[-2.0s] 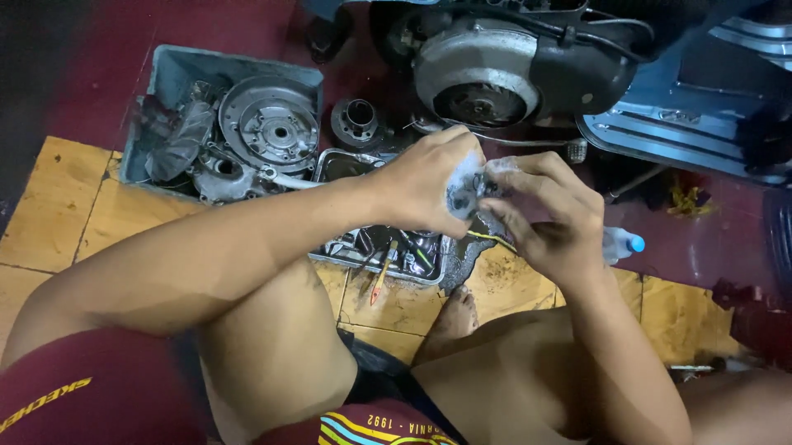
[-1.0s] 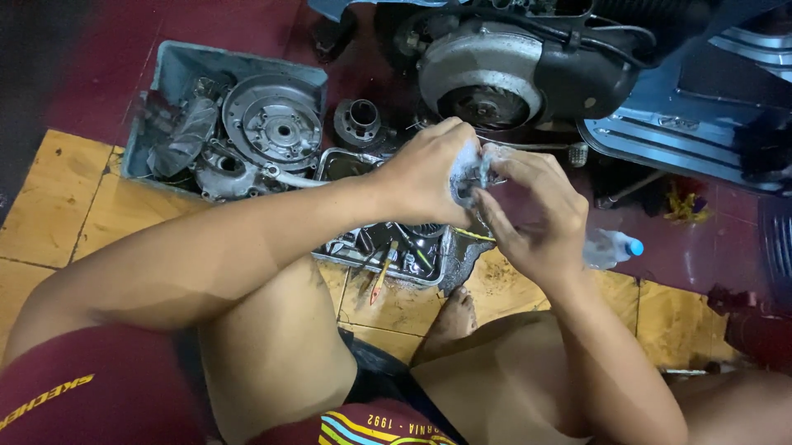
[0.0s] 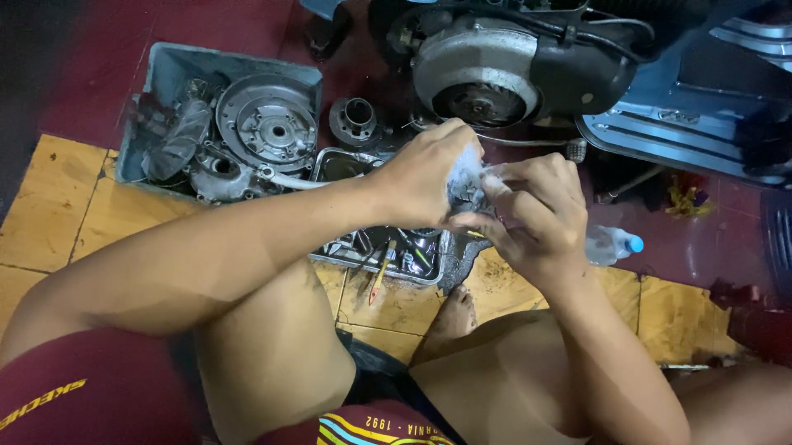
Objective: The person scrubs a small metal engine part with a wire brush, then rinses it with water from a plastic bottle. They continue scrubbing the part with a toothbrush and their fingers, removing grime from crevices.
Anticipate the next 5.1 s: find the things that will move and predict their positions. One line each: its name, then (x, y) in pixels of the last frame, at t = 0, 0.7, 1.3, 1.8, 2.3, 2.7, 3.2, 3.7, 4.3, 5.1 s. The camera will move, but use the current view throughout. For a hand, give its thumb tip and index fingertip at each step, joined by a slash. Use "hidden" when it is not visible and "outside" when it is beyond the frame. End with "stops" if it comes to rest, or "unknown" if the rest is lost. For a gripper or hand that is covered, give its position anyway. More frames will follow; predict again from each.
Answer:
small soapy metal engine part: (468, 183) (476, 182) (471, 181) (473, 183) (466, 198) (412, 195) (404, 196) (410, 193) (506, 81) (467, 195)
left hand: (479, 232)/(473, 163) (478, 223)/(479, 159) (481, 223)/(482, 157) (474, 222)/(481, 162) (473, 246)/(469, 182) (443, 234)/(435, 182) (436, 239)/(429, 181) (433, 240)/(434, 168) (532, 139)/(501, 52) (494, 216)/(486, 164)
right hand: (460, 209)/(487, 191) (474, 199)/(509, 194) (464, 201)/(484, 176) (471, 207)/(487, 178) (478, 216)/(480, 183) (422, 188)/(406, 164) (409, 194)/(393, 164) (409, 190)/(408, 165) (552, 159)/(587, 14) (461, 232)/(478, 180)

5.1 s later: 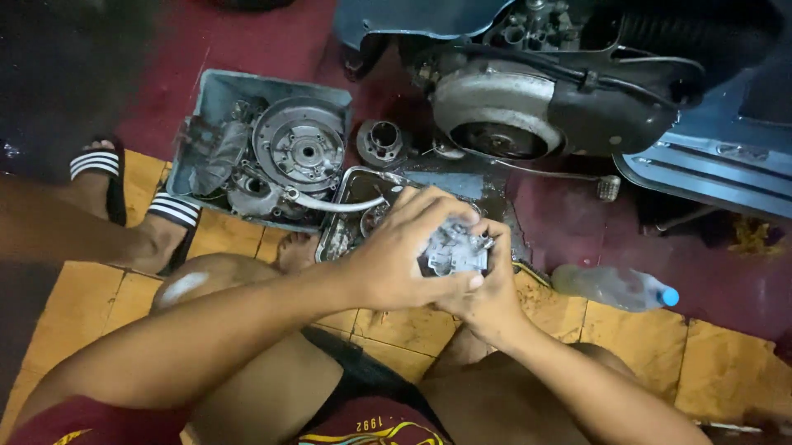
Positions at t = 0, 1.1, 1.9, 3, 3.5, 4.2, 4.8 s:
small soapy metal engine part: (454, 251) (435, 230) (460, 217) (445, 228) (422, 203) (465, 202) (492, 204)
paintbrush with yellow and orange handle: (392, 297) (392, 297) (392, 297) hidden hidden (484, 248) (439, 297)
left hand: (473, 281)/(473, 224) (403, 206)/(412, 195) (420, 235)/(418, 236) (460, 237)/(463, 220) (430, 226)/(434, 192) (480, 228)/(468, 178) (515, 217)/(484, 183)
right hand: (445, 287)/(475, 229) (415, 268)/(439, 214) (466, 236)/(467, 189) (444, 260)/(457, 210) (434, 312)/(446, 299) (495, 260)/(494, 251) (508, 257)/(504, 251)

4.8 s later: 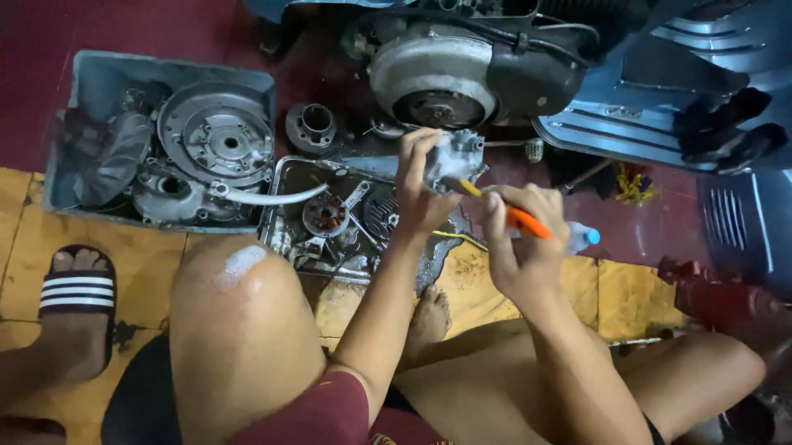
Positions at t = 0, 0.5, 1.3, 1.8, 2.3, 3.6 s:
small soapy metal engine part: (454, 162) (437, 154) (436, 156) (425, 161) (407, 162) (383, 183)
paintbrush with yellow and orange handle: (497, 205) (477, 193) (509, 195) (520, 174) (513, 205) outside
left hand: (476, 173)/(446, 141) (461, 161)/(423, 133) (454, 169)/(427, 134) (455, 181)/(436, 140) (404, 184)/(412, 137) (422, 202)/(414, 170)
right hand: (494, 199)/(487, 196) (469, 194)/(458, 193) (508, 185)/(493, 184) (538, 161)/(518, 155) (508, 196)/(496, 187) (647, 430)/(629, 393)

